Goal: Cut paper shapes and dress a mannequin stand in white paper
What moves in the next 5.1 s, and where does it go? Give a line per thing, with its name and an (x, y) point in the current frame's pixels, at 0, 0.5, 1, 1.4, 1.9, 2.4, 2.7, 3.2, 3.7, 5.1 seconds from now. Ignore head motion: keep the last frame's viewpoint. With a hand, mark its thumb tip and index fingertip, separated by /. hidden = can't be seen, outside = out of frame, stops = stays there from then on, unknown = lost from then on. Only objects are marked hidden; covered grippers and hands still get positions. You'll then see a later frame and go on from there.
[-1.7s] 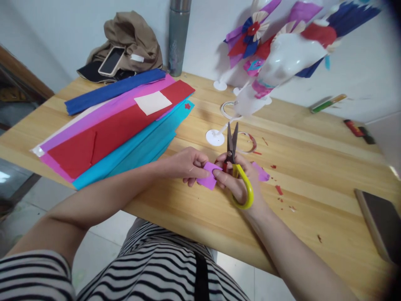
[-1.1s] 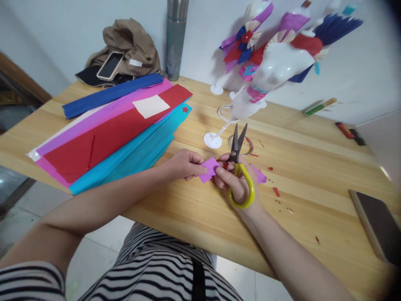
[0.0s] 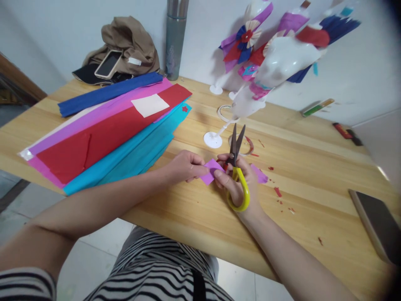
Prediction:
yellow and red handled scissors: (235, 166) (237, 163) (238, 164) (231, 168) (235, 165) (232, 169) (235, 166) (237, 164) (248, 161) (236, 166)
left hand: (209, 170)/(200, 177) (212, 172)/(203, 178) (209, 173)/(198, 176) (214, 171)/(200, 178) (213, 167)/(203, 172) (216, 172)/(209, 177) (213, 171)/(210, 171) (215, 166)/(213, 168) (215, 166)/(209, 167) (216, 169)/(212, 176)
right hand: (208, 170)/(218, 159) (212, 167)/(222, 158) (210, 169)/(221, 159) (205, 174)/(215, 162) (210, 172)/(218, 161) (206, 180)/(215, 165) (215, 175)/(219, 164) (224, 170)/(221, 168) (217, 168)/(230, 156) (209, 171)/(221, 160)

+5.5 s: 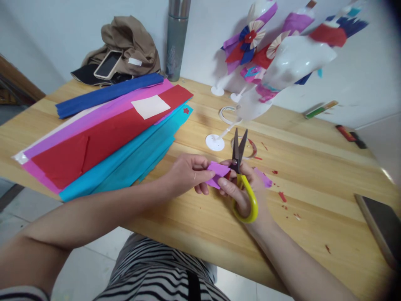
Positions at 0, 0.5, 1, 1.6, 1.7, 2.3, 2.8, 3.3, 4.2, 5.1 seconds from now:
yellow and red handled scissors: (238, 172) (246, 172) (248, 176) (244, 170) (244, 169) (244, 171) (241, 174) (240, 176) (245, 172) (244, 170)
left hand: (215, 174)/(215, 179) (215, 176)/(214, 181) (216, 174)/(220, 174) (209, 167)/(221, 172) (209, 168)/(222, 172) (214, 157)/(216, 165) (218, 171)/(211, 182) (218, 177)/(212, 182) (221, 180)/(213, 186) (224, 183)/(207, 187)
right hand: (213, 179)/(222, 166) (214, 176)/(229, 164) (216, 177)/(232, 166) (231, 171)/(226, 167) (228, 172)/(225, 167) (216, 175)/(226, 168) (212, 178)/(223, 168) (211, 177)/(225, 167) (214, 175)/(230, 165) (215, 173)/(228, 163)

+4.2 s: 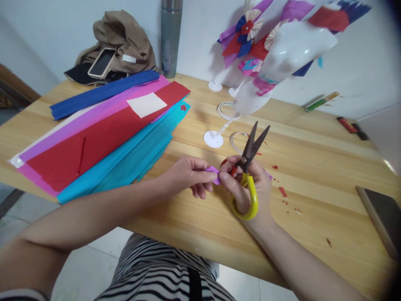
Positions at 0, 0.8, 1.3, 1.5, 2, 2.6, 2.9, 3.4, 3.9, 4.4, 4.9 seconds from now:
yellow and red handled scissors: (244, 169) (242, 167) (237, 168) (239, 165) (237, 166) (234, 172) (226, 180) (225, 185) (251, 178) (246, 168) (244, 169)
small purple paper piece: (214, 175) (215, 176) (214, 178) (214, 174) (214, 176) (212, 161) (207, 151) (208, 153) (215, 172) (216, 175) (216, 176)
left hand: (219, 178)/(212, 184) (222, 180)/(206, 185) (222, 182)/(200, 184) (223, 183)/(203, 184) (220, 179)/(201, 184) (216, 162)/(204, 174) (215, 156)/(195, 169) (213, 156)/(198, 171) (219, 175)/(197, 180) (225, 187)/(206, 187) (219, 177)/(210, 190)
right hand: (212, 173)/(228, 162) (213, 170)/(226, 160) (211, 172)/(223, 161) (214, 170)/(223, 159) (212, 173)/(221, 161) (227, 177)/(215, 167) (225, 189)/(204, 180) (214, 195)/(203, 180) (217, 179)/(228, 170) (216, 171)/(227, 164) (216, 172)/(227, 163)

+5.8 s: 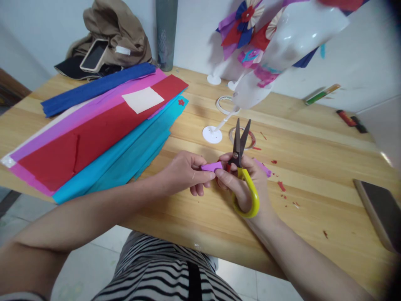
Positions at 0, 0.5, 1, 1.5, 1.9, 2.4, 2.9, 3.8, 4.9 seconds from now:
yellow and red handled scissors: (238, 166) (234, 168) (223, 179) stops
small purple paper piece: (212, 167) (209, 155) (209, 150) (207, 152) stops
left hand: (214, 177)/(213, 184) (211, 162)/(206, 171) (212, 158)/(205, 168) (210, 159)/(199, 171) (209, 161)/(201, 172) (209, 162)/(201, 172) (207, 161)/(200, 172) (209, 156)/(192, 171) (206, 158)/(191, 171)
right hand: (209, 170)/(220, 161) (223, 173)/(215, 164) (221, 189)/(196, 173) (217, 194)/(200, 180) (213, 193)/(199, 178) (208, 192)/(200, 175) (212, 195)/(199, 176) (220, 191)/(199, 175) (213, 190)/(199, 177)

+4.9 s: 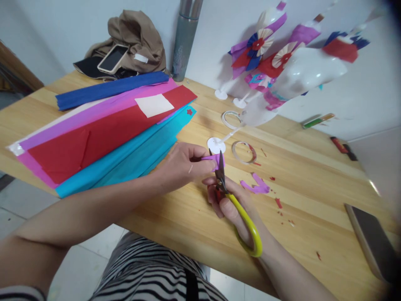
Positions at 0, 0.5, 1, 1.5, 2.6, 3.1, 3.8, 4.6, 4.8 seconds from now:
left hand: (214, 167)/(199, 178) (214, 165)/(198, 175) (216, 162)/(196, 173) (215, 161)/(195, 173) (214, 159)/(195, 172) (214, 158)/(195, 172) (216, 159)/(197, 173) (216, 162)/(199, 176) (216, 163)/(199, 176)
right hand: (219, 199)/(203, 185) (218, 198)/(203, 185) (216, 194)/(204, 184) (218, 195)/(204, 182) (217, 195)/(206, 187) (218, 193)/(204, 183) (220, 191)/(204, 183) stops

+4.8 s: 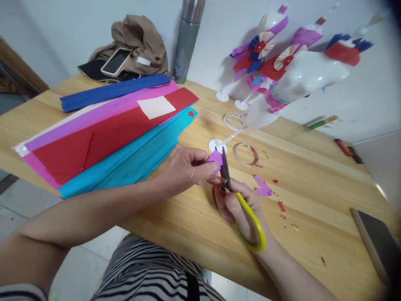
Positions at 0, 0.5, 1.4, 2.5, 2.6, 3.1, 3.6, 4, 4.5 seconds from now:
left hand: (217, 165)/(200, 178) (219, 167)/(203, 178) (217, 163)/(207, 173) (217, 157)/(202, 169) (216, 157)/(203, 169) (219, 156)/(209, 169) (222, 156)/(207, 168) (222, 157)/(207, 168) (222, 160)/(206, 174)

